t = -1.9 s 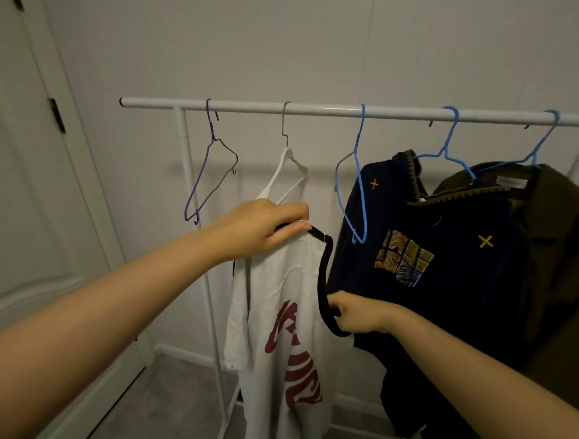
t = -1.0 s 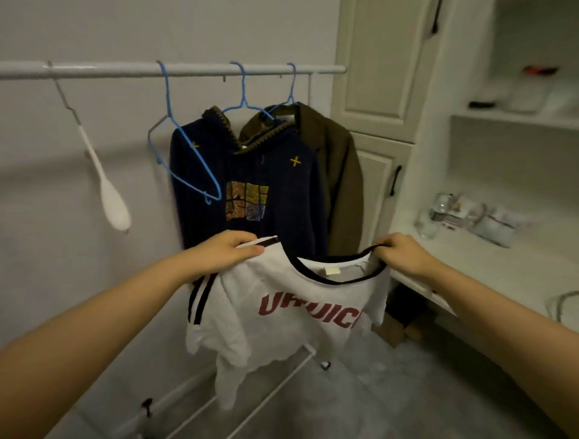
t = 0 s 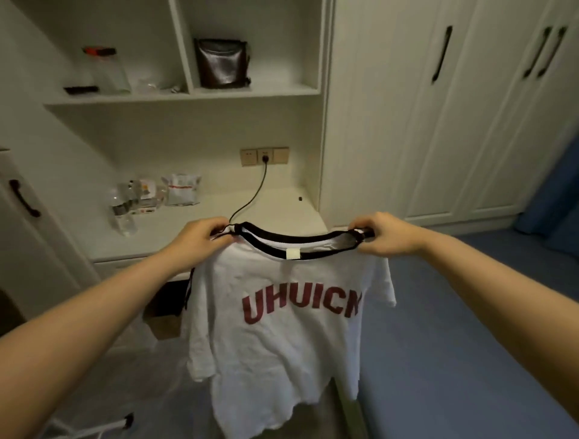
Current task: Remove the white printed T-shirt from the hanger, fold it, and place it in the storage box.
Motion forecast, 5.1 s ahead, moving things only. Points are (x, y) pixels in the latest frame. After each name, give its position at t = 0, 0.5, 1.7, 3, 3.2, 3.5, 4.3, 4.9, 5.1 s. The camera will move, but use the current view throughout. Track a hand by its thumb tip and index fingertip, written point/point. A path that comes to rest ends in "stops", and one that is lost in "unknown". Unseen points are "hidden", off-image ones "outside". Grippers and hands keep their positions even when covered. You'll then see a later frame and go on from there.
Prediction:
white printed T-shirt: (288, 324) (347, 283) (361, 303) (415, 308) (419, 319) (414, 337) (422, 349) (421, 323) (418, 329)
left hand: (237, 236)/(232, 241) (298, 202)/(299, 209) (356, 224)/(359, 225) (439, 267)/(434, 266) (447, 276)/(441, 276) (446, 288)/(445, 294) (441, 341)/(452, 332) (405, 283)/(404, 282) (412, 286)/(405, 292)
right hand: (359, 245)/(356, 245) (428, 227)/(422, 226) (460, 298)/(466, 309) (506, 353)/(500, 357) (511, 358)/(508, 364) (498, 367)/(495, 366) (453, 348)/(472, 352) (449, 300)/(459, 293) (428, 289)/(429, 278)

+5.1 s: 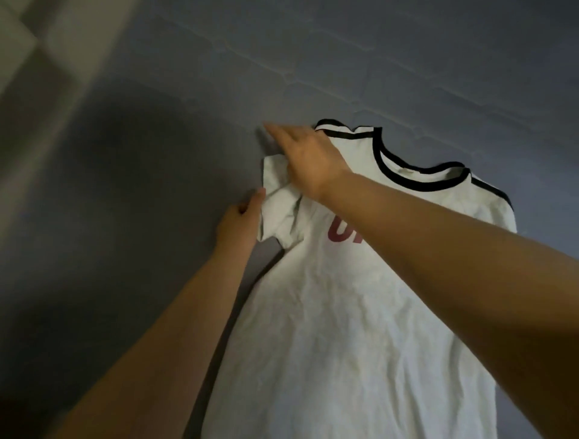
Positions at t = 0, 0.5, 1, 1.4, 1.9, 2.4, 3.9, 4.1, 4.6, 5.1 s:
white printed T-shirt: (366, 299) (347, 292) (360, 299) (376, 303) (370, 298) (370, 303) (435, 319) (448, 323) (421, 314) (411, 317)
left hand: (263, 189)/(254, 202) (214, 163)/(192, 167) (257, 214)/(261, 206) (351, 266)/(347, 245) (330, 272)/(329, 238) (342, 277)/(338, 235) outside outside (549, 281)/(553, 252) (452, 226)/(439, 243)
right hand: (294, 159)/(271, 123) (230, 108)/(235, 106) (328, 99)/(316, 110) (354, 156)/(365, 156) (331, 217)/(336, 184) (385, 269)/(386, 241) outside (543, 298)/(517, 310) (551, 291)/(544, 287) (474, 327)/(457, 294)

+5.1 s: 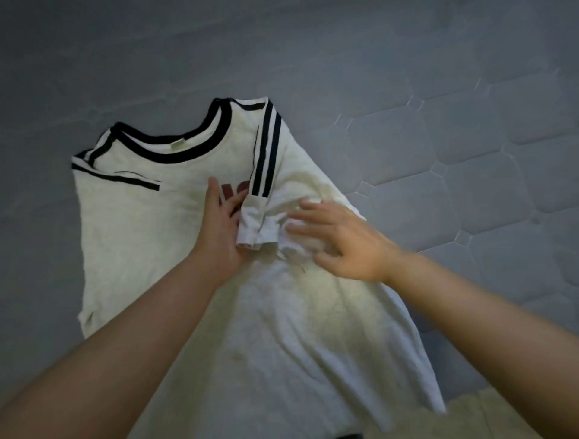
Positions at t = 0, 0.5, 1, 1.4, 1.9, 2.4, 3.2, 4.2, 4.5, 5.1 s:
white printed T-shirt: (249, 285) (235, 298) (234, 292) (236, 295) (231, 349) (250, 368) (248, 391) (203, 259) (218, 252) (222, 251)
left hand: (222, 176)/(254, 190) (208, 187)/(213, 185) (140, 190)/(107, 148) (109, 182)/(91, 164) (101, 291)/(101, 290) outside (163, 407)/(175, 388) (145, 226)/(129, 183) (140, 264)/(115, 231) (194, 312)/(183, 269)
right hand: (316, 251)/(289, 229) (256, 150)/(255, 146) (245, 149)/(230, 91) (257, 142)/(264, 129) (302, 228)/(297, 226) (371, 392)/(340, 378) (316, 330)/(300, 323) (204, 199)/(186, 148) (277, 215)/(291, 179) (317, 265)/(324, 231)

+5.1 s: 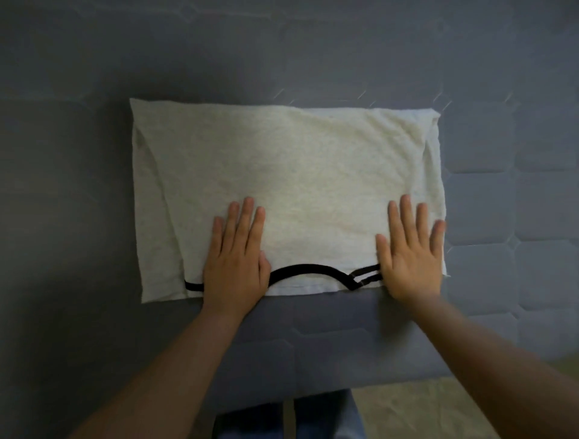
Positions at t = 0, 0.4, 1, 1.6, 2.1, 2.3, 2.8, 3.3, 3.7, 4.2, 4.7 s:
white printed T-shirt: (289, 199) (277, 194) (294, 196) (224, 206) (189, 214) (174, 222) (200, 209) (196, 207) (234, 209) (256, 239) (257, 238)
left hand: (256, 252)/(255, 207) (413, 275)/(429, 260) (425, 249)/(438, 236) (262, 260)/(243, 257) (118, 283)/(139, 284) (130, 293)/(72, 289) (217, 254)/(175, 234) (148, 293)/(162, 294) (150, 213)/(140, 212) (263, 278)/(267, 244) (243, 331)/(238, 272)
right hand: (383, 235)/(396, 204) (396, 138)/(408, 90) (399, 115)/(411, 111) (248, 78)/(244, 86) (135, 97)/(150, 99) (147, 106)/(121, 62) (152, 166)/(122, 131) (234, 123)/(251, 99) (321, 188)/(340, 197) (287, 267)/(302, 223) (292, 312)/(300, 258)

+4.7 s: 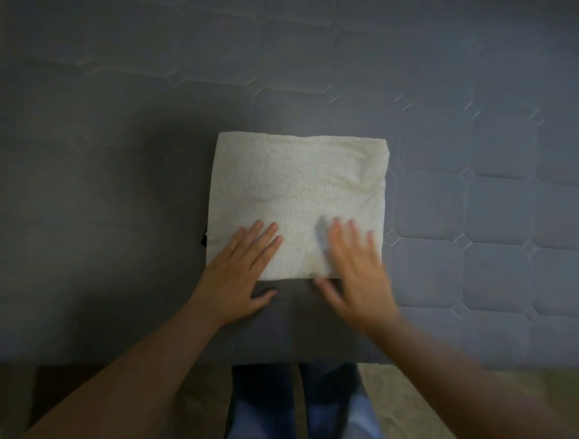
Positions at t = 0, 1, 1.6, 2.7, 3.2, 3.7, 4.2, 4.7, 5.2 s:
white printed T-shirt: (297, 205) (301, 168) (308, 166) (303, 172) (323, 171) outside hidden hidden hidden
left hand: (272, 287)/(275, 234) (208, 150)/(203, 145) (259, 139)/(252, 138) (237, 173)/(201, 170) (259, 161)/(258, 166) (528, 180)/(471, 157) unknown
right hand: (320, 273)/(333, 226) (393, 160)/(385, 163) (387, 161)/(383, 177) (361, 178)/(395, 154) (387, 181)/(387, 181) outside unknown

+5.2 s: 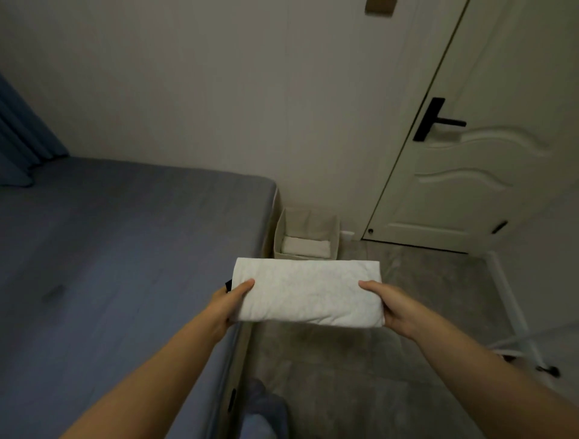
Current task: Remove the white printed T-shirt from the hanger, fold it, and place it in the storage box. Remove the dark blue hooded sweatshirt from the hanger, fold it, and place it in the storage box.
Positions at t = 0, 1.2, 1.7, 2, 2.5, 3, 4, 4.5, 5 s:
white printed T-shirt: (308, 291) (308, 212) (306, 224) (305, 238) (304, 259) (304, 263) (313, 195) hidden hidden
left hand: (253, 281)/(244, 283) (279, 201)/(271, 209) (283, 214)/(280, 215) (285, 232)/(282, 231) (282, 254)/(280, 252) (293, 267)/(292, 263) (309, 192)/(311, 195) (368, 181)/(369, 181) (472, 277)/(476, 279)
right hand: (357, 284)/(357, 286) (339, 201)/(346, 210) (331, 224)/(335, 228) (327, 234)/(332, 235) (323, 257)/(331, 255) (315, 271)/(318, 262) (324, 191)/(326, 187) (378, 173)/(389, 172) (494, 298)/(520, 302)

